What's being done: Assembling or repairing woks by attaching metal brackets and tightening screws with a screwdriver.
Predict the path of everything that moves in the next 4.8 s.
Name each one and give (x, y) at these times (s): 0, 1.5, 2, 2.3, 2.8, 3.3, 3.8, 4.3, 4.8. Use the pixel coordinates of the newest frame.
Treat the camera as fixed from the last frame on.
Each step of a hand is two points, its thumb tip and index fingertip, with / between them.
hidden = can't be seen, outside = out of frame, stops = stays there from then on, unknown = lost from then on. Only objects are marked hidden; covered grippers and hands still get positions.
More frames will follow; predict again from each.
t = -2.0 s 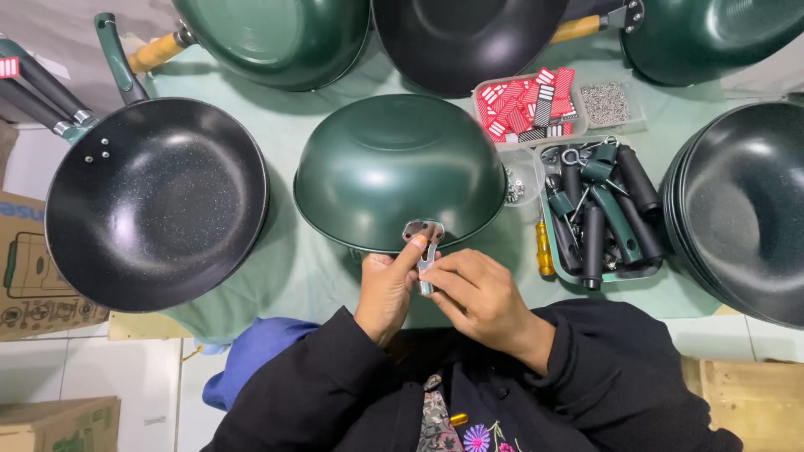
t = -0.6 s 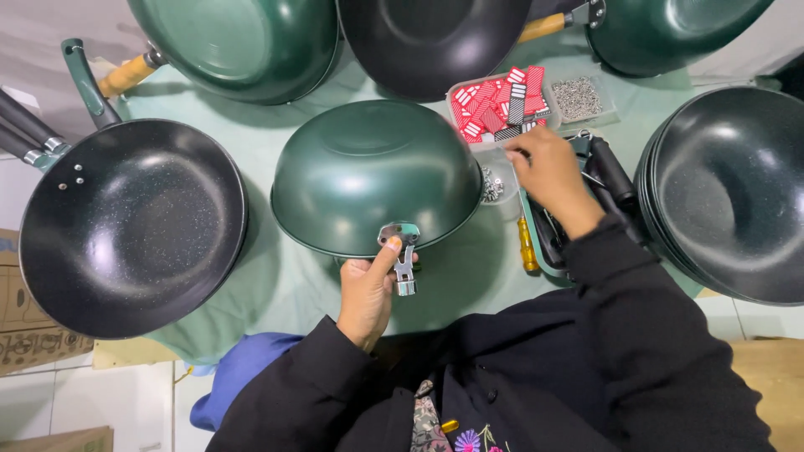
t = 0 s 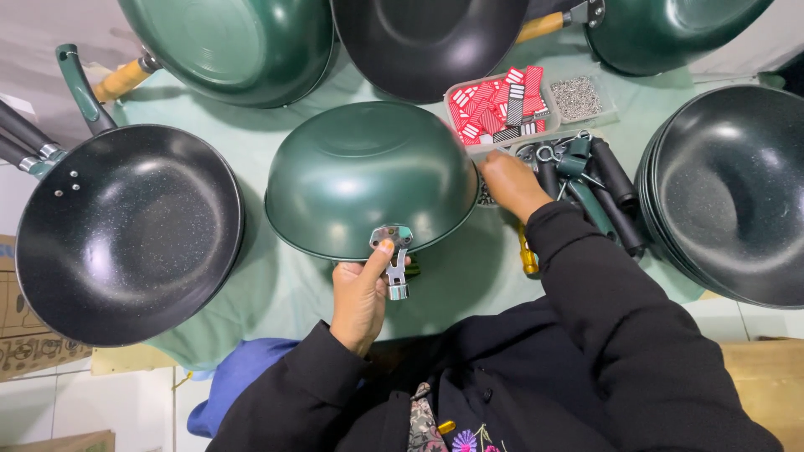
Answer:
right hand: (493, 171)/(489, 174) (488, 169)/(483, 170) (488, 169)/(484, 169) (489, 173)/(483, 173) (488, 171)/(482, 171) (490, 170)/(486, 170) (491, 174)/(485, 170) (487, 151)/(486, 151) (471, 194)/(470, 183)

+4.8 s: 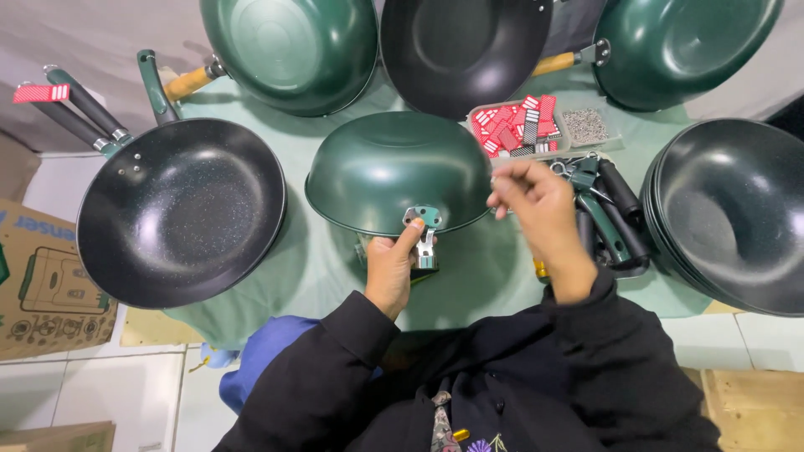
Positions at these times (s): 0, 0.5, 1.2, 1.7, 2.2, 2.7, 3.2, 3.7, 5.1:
right hand: (497, 180)/(496, 171) (447, 248)/(444, 240) (434, 238)/(439, 220) (433, 239)/(442, 221) (444, 238)/(453, 219) (441, 239)/(452, 216) (443, 236)/(453, 214) (508, 247)/(500, 241) (498, 188)/(500, 188)

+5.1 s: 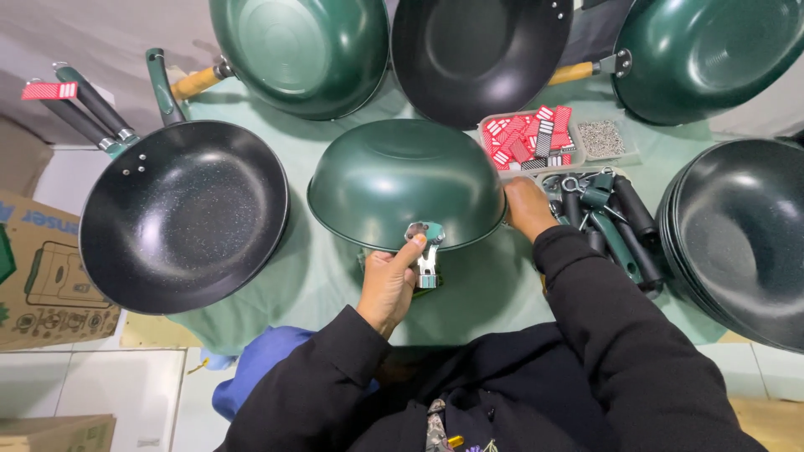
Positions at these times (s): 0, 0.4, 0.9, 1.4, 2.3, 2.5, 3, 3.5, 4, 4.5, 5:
right hand: (510, 200)/(512, 200) (523, 177)/(522, 177) (464, 224)/(455, 222) (441, 237)/(435, 238) (441, 238)/(439, 239) (439, 240)/(439, 240) (437, 241)/(439, 238) (439, 243)/(437, 241) (443, 239)/(433, 240) (444, 238)/(438, 241) (437, 242)/(438, 238)

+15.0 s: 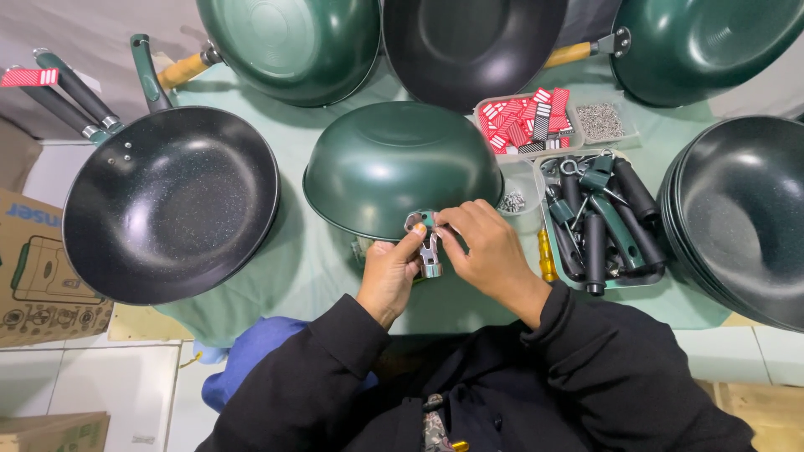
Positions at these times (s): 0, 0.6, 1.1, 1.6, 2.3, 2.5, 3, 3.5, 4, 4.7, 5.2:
right hand: (439, 226)/(437, 222) (439, 226)/(443, 224) (548, 150)/(548, 147) (521, 175)/(519, 173) (515, 181)/(515, 185) (514, 183)/(514, 186) (518, 188)/(523, 192) (456, 274)/(469, 270) (420, 242)/(417, 234) (421, 237)/(418, 226) (430, 238)/(425, 223)

